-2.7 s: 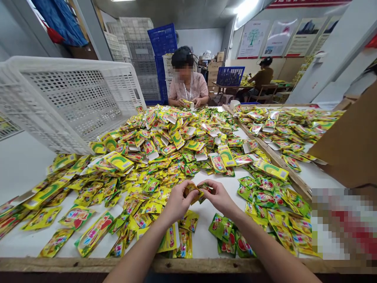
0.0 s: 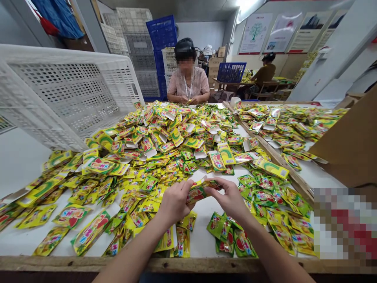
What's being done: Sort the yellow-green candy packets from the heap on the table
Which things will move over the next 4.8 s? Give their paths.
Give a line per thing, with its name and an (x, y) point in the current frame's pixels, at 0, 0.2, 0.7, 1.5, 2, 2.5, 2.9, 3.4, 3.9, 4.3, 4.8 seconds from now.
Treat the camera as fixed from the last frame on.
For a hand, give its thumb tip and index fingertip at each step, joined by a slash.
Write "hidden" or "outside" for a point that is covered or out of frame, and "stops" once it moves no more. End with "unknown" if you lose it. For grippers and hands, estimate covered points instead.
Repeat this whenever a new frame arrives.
yellow-green candy carton: (195, 194) (198, 194) (197, 194) (193, 195) (193, 186) (242, 137) hidden hidden hidden hidden hidden
bunch of yellow and green candy packets: hidden hidden hidden hidden hidden hidden (189, 167) (196, 178) (192, 181) (199, 185) (203, 185)
left hand: (192, 199)/(194, 185) (195, 200)/(196, 184) (200, 200)/(194, 184) (194, 203)/(193, 186) (193, 186)/(190, 180) (175, 175)/(173, 166) (166, 173)/(170, 165) (176, 169)/(173, 175) (188, 180)/(181, 174) (194, 189)/(192, 179) (116, 163)/(88, 159)
right hand: (205, 187)/(203, 183) (204, 184)/(204, 184) (203, 186)/(200, 186) (192, 200)/(191, 207) (200, 185)/(203, 180) (250, 134)/(250, 136) (195, 169)/(187, 165) (197, 184)/(192, 180) (196, 181)/(195, 182) (195, 190)/(194, 187) (201, 188)/(201, 187)

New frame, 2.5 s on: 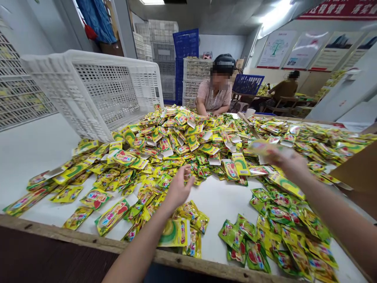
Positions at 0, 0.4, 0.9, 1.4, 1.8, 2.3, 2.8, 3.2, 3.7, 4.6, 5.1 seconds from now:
yellow-green candy carton: (124, 157) (124, 157) (124, 157) (124, 157) (124, 157) (124, 155) (205, 186) (206, 194) (211, 201) (211, 200) (208, 195)
bunch of yellow and green candy packets: hidden (204, 171) (210, 183) (210, 185) (217, 190) (219, 190) (236, 186) (222, 193) (221, 194) hidden hidden
left hand: (193, 177)/(191, 168) (183, 174)/(186, 167) (191, 171)/(187, 177) (207, 183)/(199, 176) (211, 192)/(209, 183) (138, 157)/(116, 150) (199, 196)/(201, 177) (199, 200)/(204, 185) (206, 207)/(210, 192) (212, 207)/(210, 188) (209, 194)/(202, 188)
right hand: (271, 148)/(271, 150) (209, 175)/(201, 169) (210, 189)/(206, 185) (216, 185)/(212, 186) (214, 194)/(211, 191) (218, 193)/(216, 193) (232, 189)/(232, 184) (220, 199)/(217, 198) (219, 201)/(217, 192) (211, 202)/(210, 205) (218, 194)/(216, 190)

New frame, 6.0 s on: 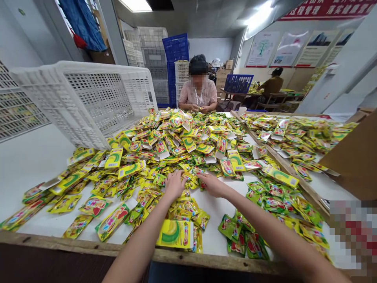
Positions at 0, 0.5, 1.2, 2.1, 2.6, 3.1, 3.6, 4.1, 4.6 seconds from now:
yellow-green candy carton: (131, 169) (131, 169) (131, 169) (131, 169) (135, 167) (203, 183) (206, 193) (211, 195) (209, 189)
bunch of yellow and green candy packets: (201, 182) (217, 185) (207, 192) (207, 193) (217, 190) (234, 178) (220, 187) (218, 188) hidden
left hand: (185, 178)/(183, 172) (188, 180)/(188, 178) (208, 192)/(202, 193) (206, 192)/(201, 192) (134, 172)/(131, 167) (204, 193)/(196, 174) (207, 196)/(202, 183) (209, 202)/(206, 186) (208, 196)/(204, 181)
right hand: (206, 188)/(194, 178) (214, 182)/(214, 182) (210, 189)/(208, 186) (209, 190)/(203, 189) (215, 187)/(210, 182) (231, 181)/(232, 173) (219, 190)/(216, 184) (216, 190)/(216, 187) (211, 194)/(211, 189)

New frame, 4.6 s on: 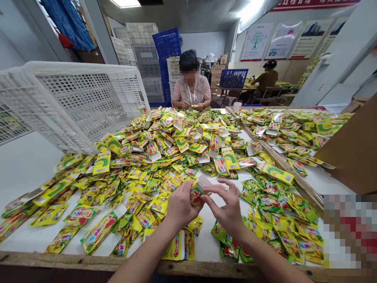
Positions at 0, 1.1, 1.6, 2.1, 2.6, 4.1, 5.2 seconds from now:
yellow-green candy carton: (197, 193) (204, 200) hidden hidden hidden hidden hidden
yellow-green candy carton: (215, 144) (215, 144) (215, 144) (215, 144) (215, 144) (202, 186) (202, 194)
bunch of yellow and green candy packets: hidden hidden hidden (193, 178) (193, 188) (220, 178) (208, 185)
left hand: (199, 198)/(195, 183) (194, 192)/(192, 184) (171, 184)/(168, 175) (173, 186)/(173, 182) (194, 187)/(189, 183) (205, 191)/(199, 179) (201, 201)/(199, 187)
right hand: (201, 197)/(202, 191) (212, 187)/(216, 183) (208, 165)/(201, 158) (197, 188)/(194, 177) (198, 180)/(197, 185) (219, 181)/(216, 178) (210, 185)/(212, 184)

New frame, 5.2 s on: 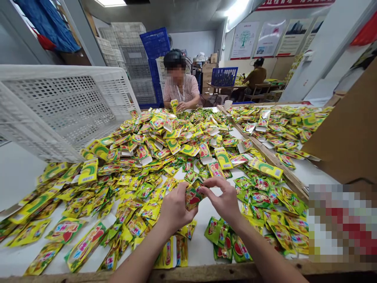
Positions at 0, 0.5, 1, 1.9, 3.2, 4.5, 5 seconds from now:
yellow-green candy carton: (192, 197) (194, 196) (189, 187) hidden hidden hidden hidden
yellow-green candy carton: (216, 170) (216, 170) (216, 170) (216, 170) (217, 168) (193, 197) (196, 203)
bunch of yellow and green candy packets: hidden hidden hidden (181, 186) (246, 164) (207, 186) (203, 186)
left hand: (193, 203)/(190, 189) (192, 203)/(192, 187) (190, 185)/(183, 180) (173, 185)/(167, 180) (221, 168)/(209, 165) (188, 205)/(191, 187) (200, 210)/(196, 191)
right hand: (200, 187)/(202, 186) (190, 203)/(190, 206) (197, 188)/(202, 176) (189, 182)/(182, 177) (244, 161)/(244, 161) (202, 189)/(201, 181) (201, 187)/(206, 188)

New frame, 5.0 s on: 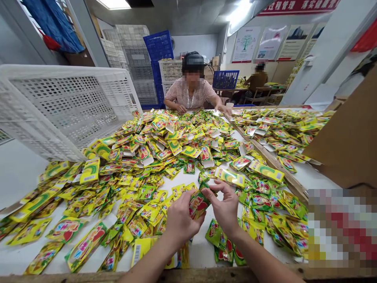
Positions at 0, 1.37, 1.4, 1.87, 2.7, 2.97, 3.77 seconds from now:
yellow-green candy carton: (197, 204) (192, 196) (192, 196) (191, 194) hidden hidden hidden
left hand: (201, 211)/(197, 192) (193, 195)/(185, 186) (193, 196)/(185, 186) (191, 195)/(184, 190) (177, 184)/(174, 172) (177, 180)/(171, 173) (189, 167)/(191, 178)
right hand: (203, 188)/(208, 189) (199, 195)/(193, 202) (198, 195)/(192, 203) (199, 192)/(208, 179) (195, 171)/(190, 168) (189, 175)/(185, 173) (210, 176)/(214, 167)

